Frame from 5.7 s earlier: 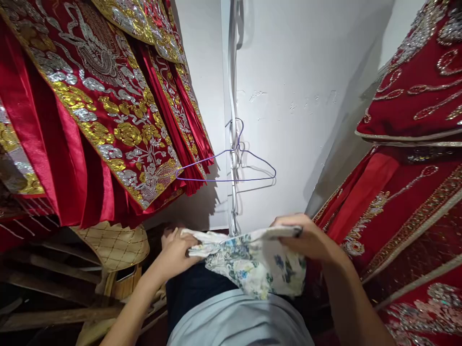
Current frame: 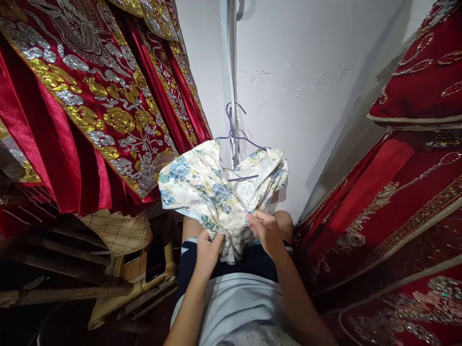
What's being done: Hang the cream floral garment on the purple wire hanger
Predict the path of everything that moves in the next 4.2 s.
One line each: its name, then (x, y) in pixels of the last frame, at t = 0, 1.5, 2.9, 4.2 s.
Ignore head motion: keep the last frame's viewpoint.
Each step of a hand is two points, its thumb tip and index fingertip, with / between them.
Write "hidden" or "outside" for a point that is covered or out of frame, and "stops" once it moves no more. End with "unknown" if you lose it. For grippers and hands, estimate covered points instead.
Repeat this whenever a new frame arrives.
cream floral garment: (220, 197) (229, 195) (233, 204) (244, 245)
left hand: (221, 230)/(219, 232) (235, 220)/(232, 226) (189, 194)/(189, 199) (216, 241)/(206, 236)
right hand: (246, 216)/(251, 231) (234, 144)/(241, 155) (242, 200)/(242, 206) (270, 238)/(269, 234)

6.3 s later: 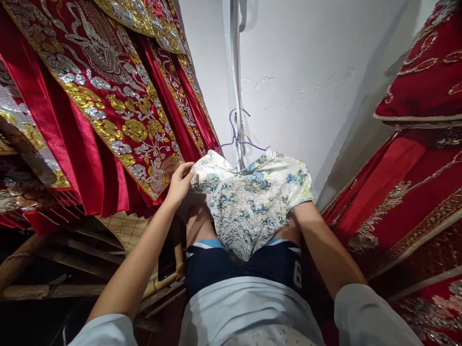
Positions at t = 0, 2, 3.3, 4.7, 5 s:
cream floral garment: (247, 197) (228, 197) (237, 192) (237, 189) (248, 190)
left hand: (197, 172)/(196, 164) (209, 212)/(227, 209) (245, 213)/(245, 214) (168, 153)/(173, 157) (194, 193)/(194, 187)

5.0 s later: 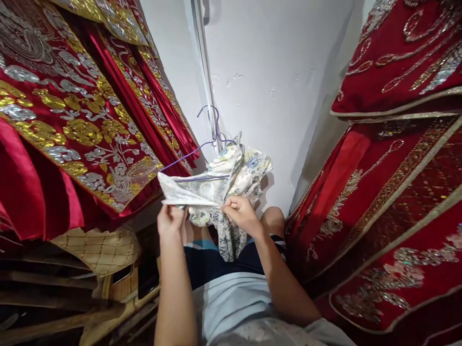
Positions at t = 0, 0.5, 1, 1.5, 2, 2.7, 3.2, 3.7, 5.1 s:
cream floral garment: (227, 190) (230, 212) (222, 244) (256, 238) (212, 213) (225, 206) (231, 202) (227, 199) (183, 219)
purple wire hanger: (208, 156) (208, 156) (208, 156) (208, 156) (208, 156) (228, 150) (218, 152) (218, 148) hidden
left hand: (171, 199)/(170, 193) (188, 198)/(187, 202) (215, 211)/(213, 192) (225, 250)/(221, 254) (182, 206)/(181, 214) (199, 163)/(199, 158) (184, 154)/(179, 154) (190, 158)/(187, 165) unknown
right hand: (223, 208)/(229, 214) (236, 231)/(245, 230) (221, 255)/(214, 242) (280, 248)/(270, 236) (232, 167)/(235, 171) (253, 167)/(258, 160) (265, 165)/(270, 169) unknown

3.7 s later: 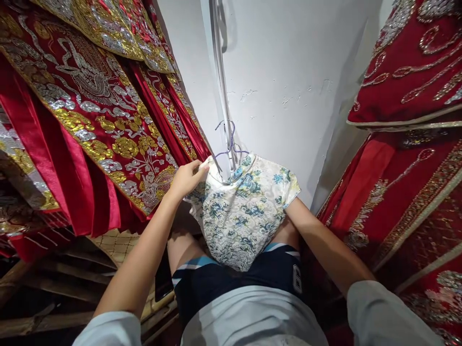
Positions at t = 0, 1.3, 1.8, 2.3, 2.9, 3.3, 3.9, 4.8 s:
cream floral garment: (242, 207) (203, 223) (224, 212) (221, 208) (230, 200) (232, 199) (233, 209) (238, 198)
purple wire hanger: (235, 159) hidden hidden (224, 161) stops

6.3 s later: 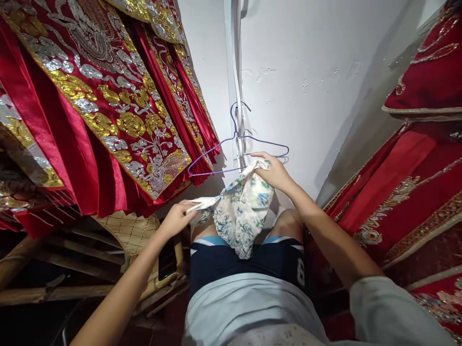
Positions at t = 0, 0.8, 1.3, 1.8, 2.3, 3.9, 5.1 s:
cream floral garment: (242, 207) (244, 211) (248, 197) (254, 197) (247, 199) (255, 207) (229, 203)
purple wire hanger: (237, 152) (249, 154) (238, 149) (239, 147) (238, 146) (260, 161) (240, 152)
left hand: (200, 211)/(199, 214) (207, 163)/(212, 164) (202, 153)/(204, 160) (207, 143)/(206, 151) (206, 148)/(205, 154) (204, 204)/(220, 207) (211, 238)/(208, 233)
right hand: (258, 171)/(250, 159) (260, 176)/(266, 180) (281, 162)/(281, 160) (273, 166)/(271, 175) (299, 158)/(287, 160) (334, 180)/(317, 178) (241, 210)/(247, 216)

